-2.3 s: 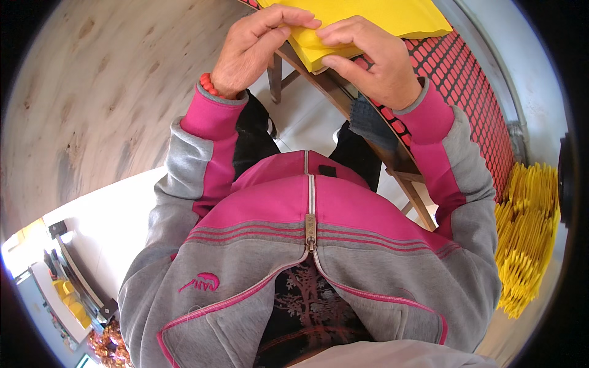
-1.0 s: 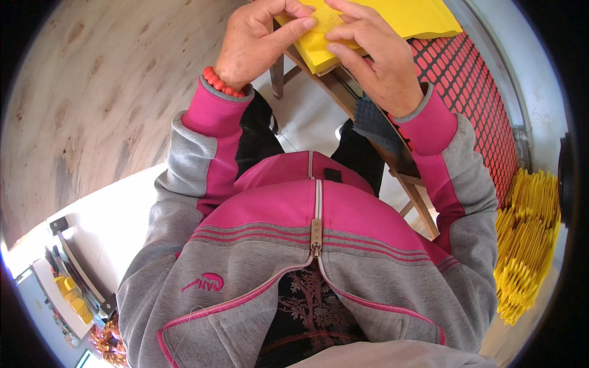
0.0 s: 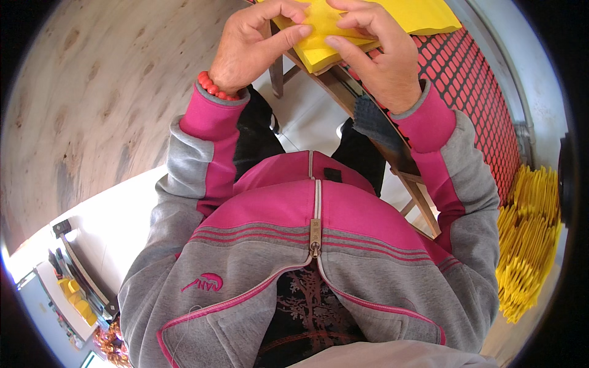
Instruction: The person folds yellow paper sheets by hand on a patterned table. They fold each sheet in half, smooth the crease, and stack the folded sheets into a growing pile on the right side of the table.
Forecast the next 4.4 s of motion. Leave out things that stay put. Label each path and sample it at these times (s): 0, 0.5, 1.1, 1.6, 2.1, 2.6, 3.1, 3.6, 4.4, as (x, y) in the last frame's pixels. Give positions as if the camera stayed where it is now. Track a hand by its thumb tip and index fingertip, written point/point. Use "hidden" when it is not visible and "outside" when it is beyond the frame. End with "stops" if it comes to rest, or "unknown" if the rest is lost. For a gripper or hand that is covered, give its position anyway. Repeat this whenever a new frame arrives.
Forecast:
stack of yellow paper sheets: (354, 13) (353, 12) (355, 15) (355, 10) (338, 35) (350, 18) (349, 9) stops
left hand: (301, 32)/(299, 26) (301, 25)/(295, 19) (284, 33)/(299, 26) (290, 38)/(296, 29) (289, 37)/(298, 27) (300, 40)/(305, 31) (303, 42)/(309, 34) (304, 44)/(307, 32) (298, 33)/(305, 28)
right hand: (335, 42)/(345, 25) (330, 48)/(335, 41) (329, 44)/(337, 35) (331, 39)/(337, 33) (358, 157)/(359, 146) (371, 139)/(373, 135) (358, 150)/(365, 147) (330, 38)/(339, 27) (329, 39)/(339, 32)

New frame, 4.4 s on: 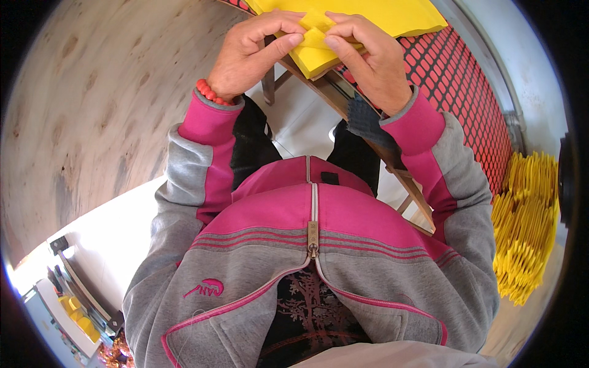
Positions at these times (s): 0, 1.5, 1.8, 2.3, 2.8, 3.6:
left hand: (294, 40)/(300, 35) (291, 40)/(295, 39) (291, 38)/(295, 38) (301, 49)/(298, 38) stops
right hand: (325, 45)/(333, 37) (324, 44)/(327, 31) (326, 39)/(326, 32) (321, 44)/(328, 35) (327, 37)/(328, 34) (332, 31)/(333, 30)

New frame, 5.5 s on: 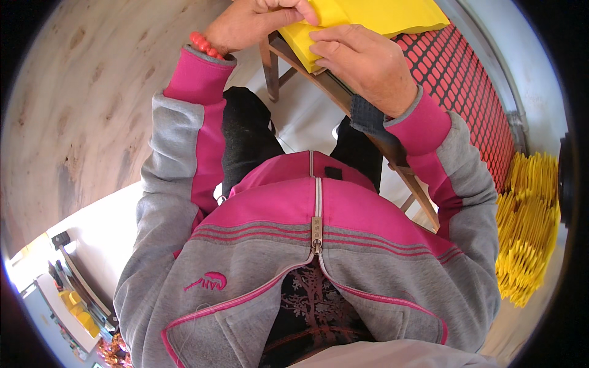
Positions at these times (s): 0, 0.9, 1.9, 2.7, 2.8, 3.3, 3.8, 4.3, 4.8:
stack of yellow paper sheets: (354, 13) (347, 12) (346, 12) (345, 13) (345, 14) (345, 15) (338, 34) (347, 21) (343, 17)
left hand: (298, 21)/(309, 26) (295, 41)/(302, 33) (296, 35)/(297, 34) (300, 26)/(299, 27) (300, 26)/(299, 27) (300, 23)/(300, 25) (296, 9)/(293, 11) (291, 13)/(297, 17) (293, 21)/(306, 24)
right hand: (328, 59)/(322, 49) (325, 45)/(328, 42) (322, 48)/(328, 36) (330, 46)/(342, 30) (329, 46)/(338, 35) (328, 41)/(337, 29) (359, 143)/(361, 132) (363, 139)/(368, 128) (343, 48)/(350, 31)

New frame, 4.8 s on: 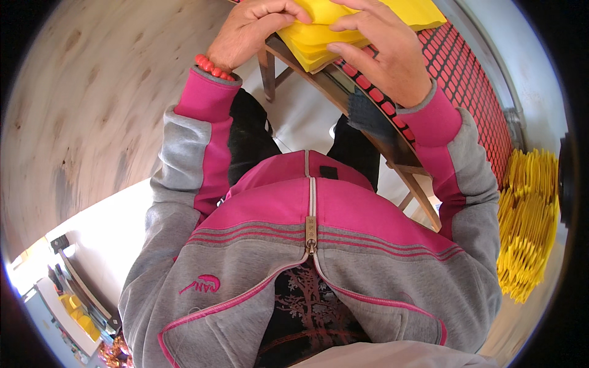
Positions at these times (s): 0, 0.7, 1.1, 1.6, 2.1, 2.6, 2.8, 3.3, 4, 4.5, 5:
stack of yellow paper sheets: (339, 16) (342, 15) (341, 14) (341, 16) (338, 16) (339, 17) (339, 17) (337, 17) (335, 26) (337, 28) (342, 24)
left hand: (289, 20)/(302, 23) (289, 25)/(291, 25) (296, 17)/(296, 25) (297, 24)/(297, 21) (296, 21)/(295, 21) (297, 34)/(295, 27) (300, 26)/(296, 27) (299, 25)/(295, 27) (301, 30)/(298, 30) (295, 7)/(286, 7) (288, 23)/(298, 26)
right hand: (339, 47)/(346, 30) (331, 39)/(340, 25) (330, 40)/(338, 23) (336, 34)/(344, 23) (325, 51)/(329, 40) (327, 43)/(340, 30) (330, 42)/(341, 30) (326, 46)/(336, 35) (347, 57)/(355, 46) (367, 136)/(369, 126) (368, 130)/(370, 125)

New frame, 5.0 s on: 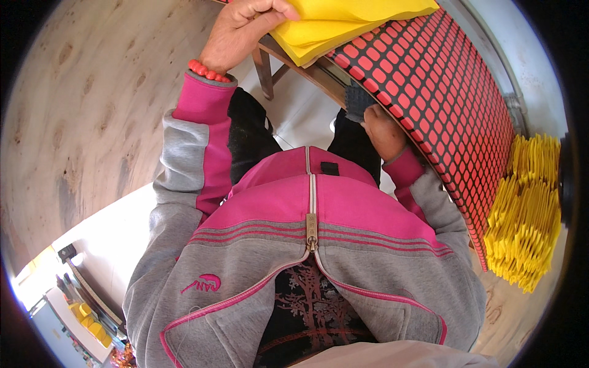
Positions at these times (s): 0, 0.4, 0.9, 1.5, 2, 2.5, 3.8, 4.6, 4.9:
stack of yellow paper sheets: (331, 16) (329, 13) (325, 14) (325, 15) (325, 14) (324, 14) (323, 14) (313, 40) (314, 35)
left hand: (277, 19)/(287, 21) (278, 16)/(293, 17) (275, 20)/(286, 24) (278, 30)/(287, 23) (287, 22)/(284, 24) (281, 27)/(281, 22) (286, 22)/(282, 23) (280, 3)/(272, 1) (273, 4)/(268, 3)
right hand: (367, 121)/(368, 117) (337, 76)/(337, 65) (312, 47)/(315, 32) (312, 41)/(318, 29) (316, 38)/(320, 21) (313, 36)/(322, 26) (314, 43)/(317, 31) (366, 129)/(366, 120) (371, 122)/(375, 119)

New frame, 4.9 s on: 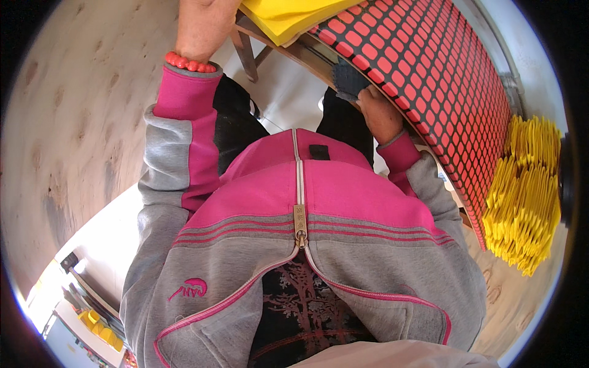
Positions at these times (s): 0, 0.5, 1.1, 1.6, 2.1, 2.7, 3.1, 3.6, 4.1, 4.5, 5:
stack of yellow paper sheets: (294, 11) outside outside stops
left hand: outside outside (253, 4)/outside outside outside outside (251, 2)/outside outside (252, 4)/outside (262, 2)/outside outside
right hand: (362, 100)/(366, 97) (343, 64)/(347, 55) (298, 12)/outside (300, 9)/outside (298, 11)/(306, 0) (298, 12)/outside (300, 12)/(307, 1) (303, 9)/outside (300, 11)/(307, 0) (301, 11)/outside (303, 13)/outside

